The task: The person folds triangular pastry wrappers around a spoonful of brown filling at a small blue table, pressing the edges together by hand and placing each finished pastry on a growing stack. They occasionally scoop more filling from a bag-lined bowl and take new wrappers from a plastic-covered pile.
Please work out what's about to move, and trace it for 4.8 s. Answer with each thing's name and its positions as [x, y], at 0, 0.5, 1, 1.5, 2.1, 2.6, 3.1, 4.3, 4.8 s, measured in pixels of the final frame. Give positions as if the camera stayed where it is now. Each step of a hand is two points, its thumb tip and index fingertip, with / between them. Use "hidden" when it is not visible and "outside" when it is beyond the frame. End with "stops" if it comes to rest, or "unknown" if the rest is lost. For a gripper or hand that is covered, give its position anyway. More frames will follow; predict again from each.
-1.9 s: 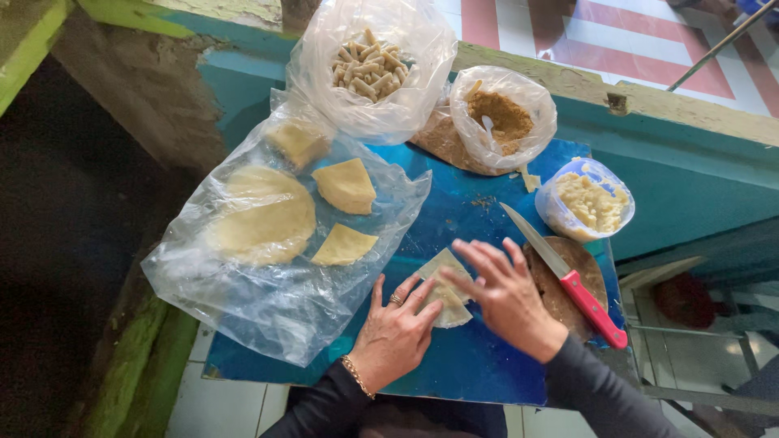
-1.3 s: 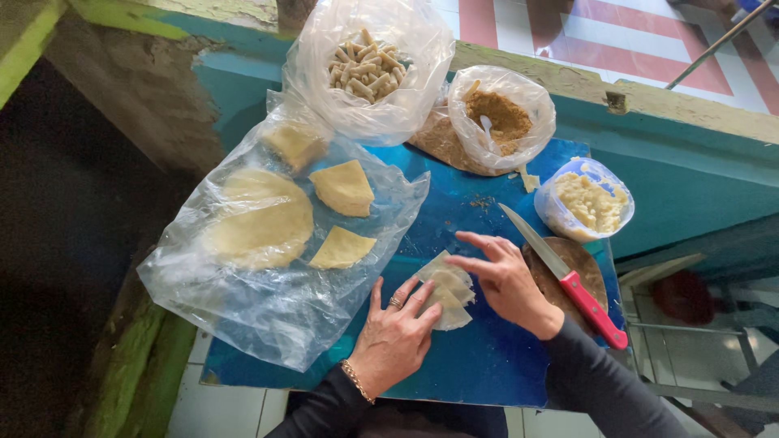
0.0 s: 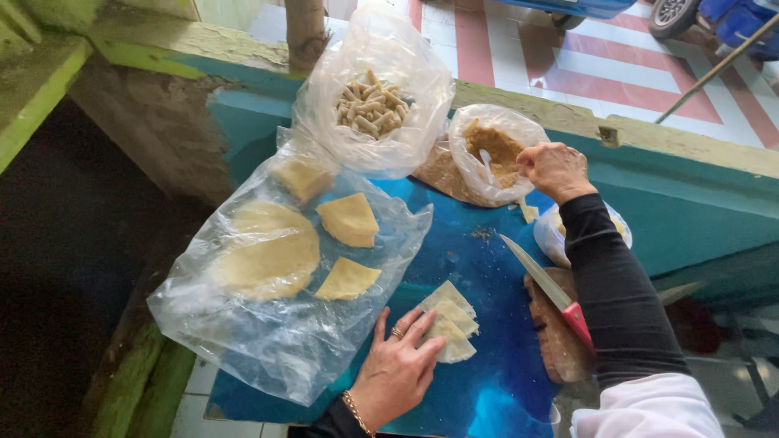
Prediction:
small clear plastic spoon: [487, 163] [487, 165] [498, 160] [510, 156] [512, 156] [516, 159] [520, 175] [459, 341] [462, 336]
right hand: [520, 173]/[519, 165] [486, 160]/[496, 160] [484, 155]/[497, 153] [520, 153]/[519, 159] [518, 152]/[522, 155] [523, 159]/[527, 160] [533, 170]/[529, 175] [464, 339]/[466, 332] [472, 336]/[471, 332]

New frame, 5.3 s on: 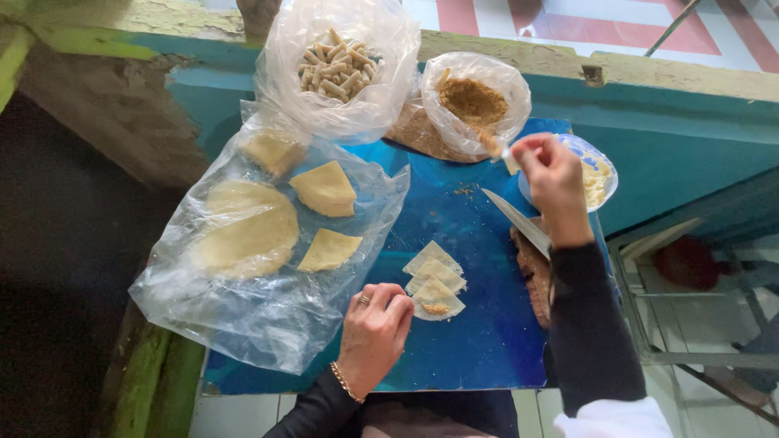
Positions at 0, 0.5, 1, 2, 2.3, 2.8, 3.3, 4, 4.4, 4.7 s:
small clear plastic spoon: [502, 150] [471, 117] stops
left hand: [412, 311]/[409, 308] [413, 312]/[408, 308] [421, 311]/[418, 306] [419, 321]/[427, 309] [422, 321]/[429, 309] [428, 318]/[430, 313] [428, 303]/[431, 300] [427, 310]/[427, 302] [431, 294]/[428, 297] [430, 291]/[424, 285]
right hand: [521, 150]/[518, 151] [489, 230]/[488, 232] [456, 310]/[461, 300] [464, 311]/[468, 304] [455, 315]/[456, 306] [445, 318]/[443, 306] [440, 306]/[449, 298] [443, 302]/[443, 297] [448, 297]/[448, 292] [442, 295]/[446, 290]

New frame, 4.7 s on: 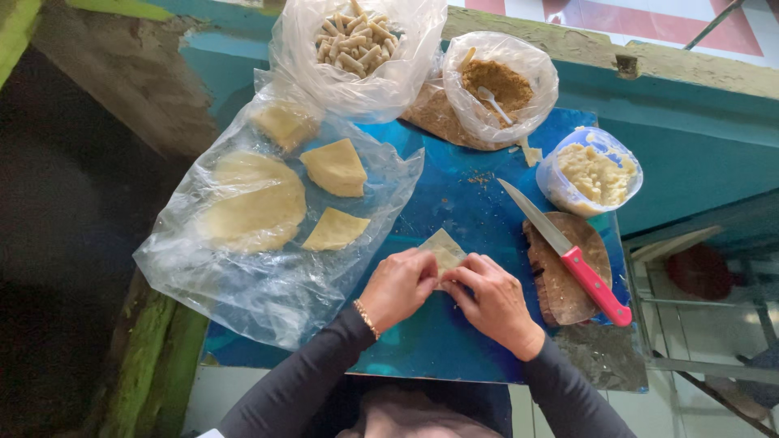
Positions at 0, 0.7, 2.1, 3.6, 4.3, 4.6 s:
left hand: [434, 278]/[429, 272] [436, 281]/[433, 278] [432, 281]/[428, 274] [441, 280]/[438, 278] [416, 279]/[421, 269] [419, 279]/[419, 273]

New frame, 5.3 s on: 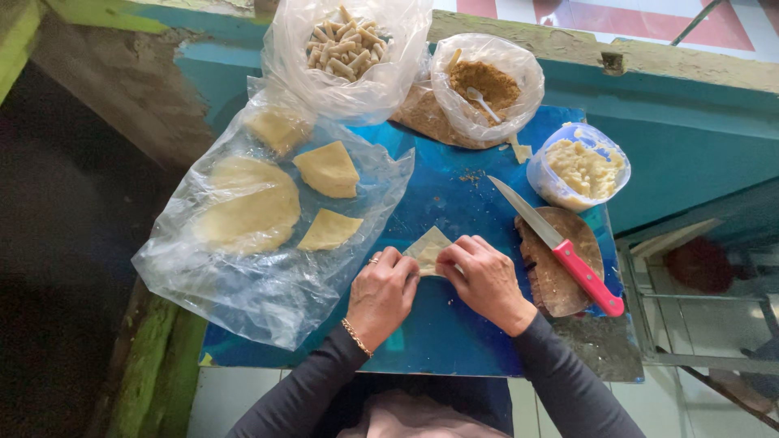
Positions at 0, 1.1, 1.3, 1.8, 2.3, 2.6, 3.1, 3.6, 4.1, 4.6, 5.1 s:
small clear plastic spoon: [481, 102] [481, 102] [481, 102] [481, 102] [481, 102] [481, 102] [481, 102] [495, 112] [491, 87] [483, 95] [491, 90]
triangular pastry wrapper: [428, 269] [431, 269] [428, 266] [425, 265] [432, 252] [445, 234] hidden hidden hidden hidden hidden
left hand: [419, 277]/[413, 272] [416, 296]/[417, 287] [408, 302]/[416, 285] [408, 305]/[419, 285] [410, 306]/[421, 285] [412, 311]/[424, 287] [415, 312]/[423, 293] [413, 305]/[419, 290] [412, 300]/[416, 286] [406, 299]/[412, 282] [406, 297]/[411, 282]
right hand: [441, 266]/[446, 264] [438, 267]/[444, 264] [439, 265]/[441, 256] [439, 268]/[435, 258] [443, 256]/[440, 244] [453, 239]/[452, 231] [435, 1]/outside [495, 106]/[503, 102] [497, 98]/[503, 92] [491, 91]/[495, 93] [504, 84]/[501, 85]

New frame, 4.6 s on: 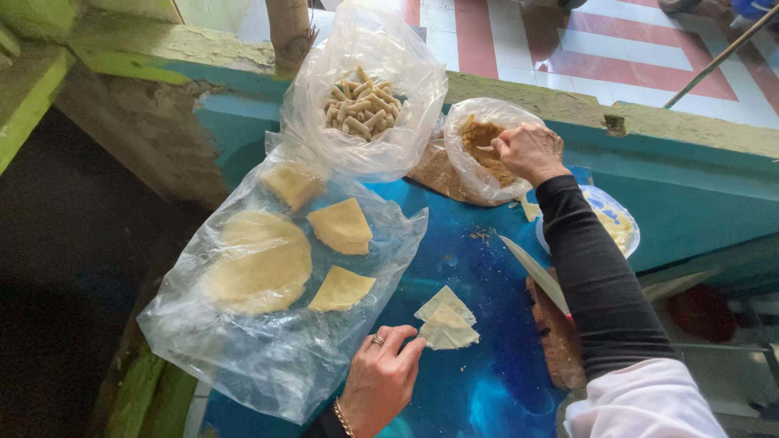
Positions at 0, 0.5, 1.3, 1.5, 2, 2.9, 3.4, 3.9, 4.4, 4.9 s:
small clear plastic spoon: [489, 148] [498, 145] [515, 160] [498, 242] [454, 317] [459, 321] [507, 155] [492, 165] stops
left hand: [414, 360]/[420, 342] [414, 358]/[420, 342] [413, 342]/[414, 327] [419, 337]/[414, 323] [422, 321]/[414, 320] [424, 326]/[419, 322] [432, 332]/[429, 322] [438, 344]/[439, 341] [428, 343]/[436, 336] [433, 326]/[436, 324]
right hand: [497, 145]/[501, 147] [510, 140]/[508, 140] [532, 161]/[524, 158] [523, 242]/[510, 240] [474, 323]/[467, 316] [480, 322]/[472, 316] [531, 158]/[526, 155] [477, 327]/[484, 321] [457, 342]/[457, 331] [448, 329]/[451, 321]

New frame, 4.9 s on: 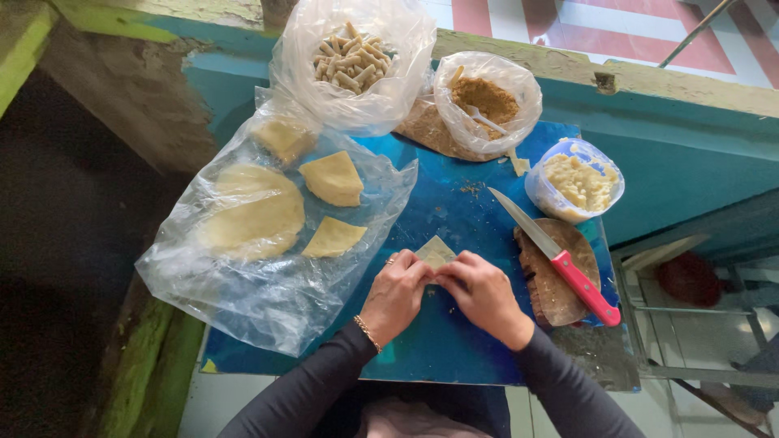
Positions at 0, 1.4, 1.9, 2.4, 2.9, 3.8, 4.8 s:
triangular pastry wrapper: [433, 271] [436, 271] [434, 268] [432, 267] [432, 262] stops
left hand: [425, 277]/[428, 275] [429, 266]/[427, 268] [428, 263]/[427, 262] [423, 266]/[423, 262] [425, 263]/[421, 259] [419, 259]/[416, 256] [422, 271]/[424, 264]
right hand: [440, 280]/[442, 273] [441, 274]/[443, 268] [438, 266]/[444, 260] [437, 261]/[441, 258] stops

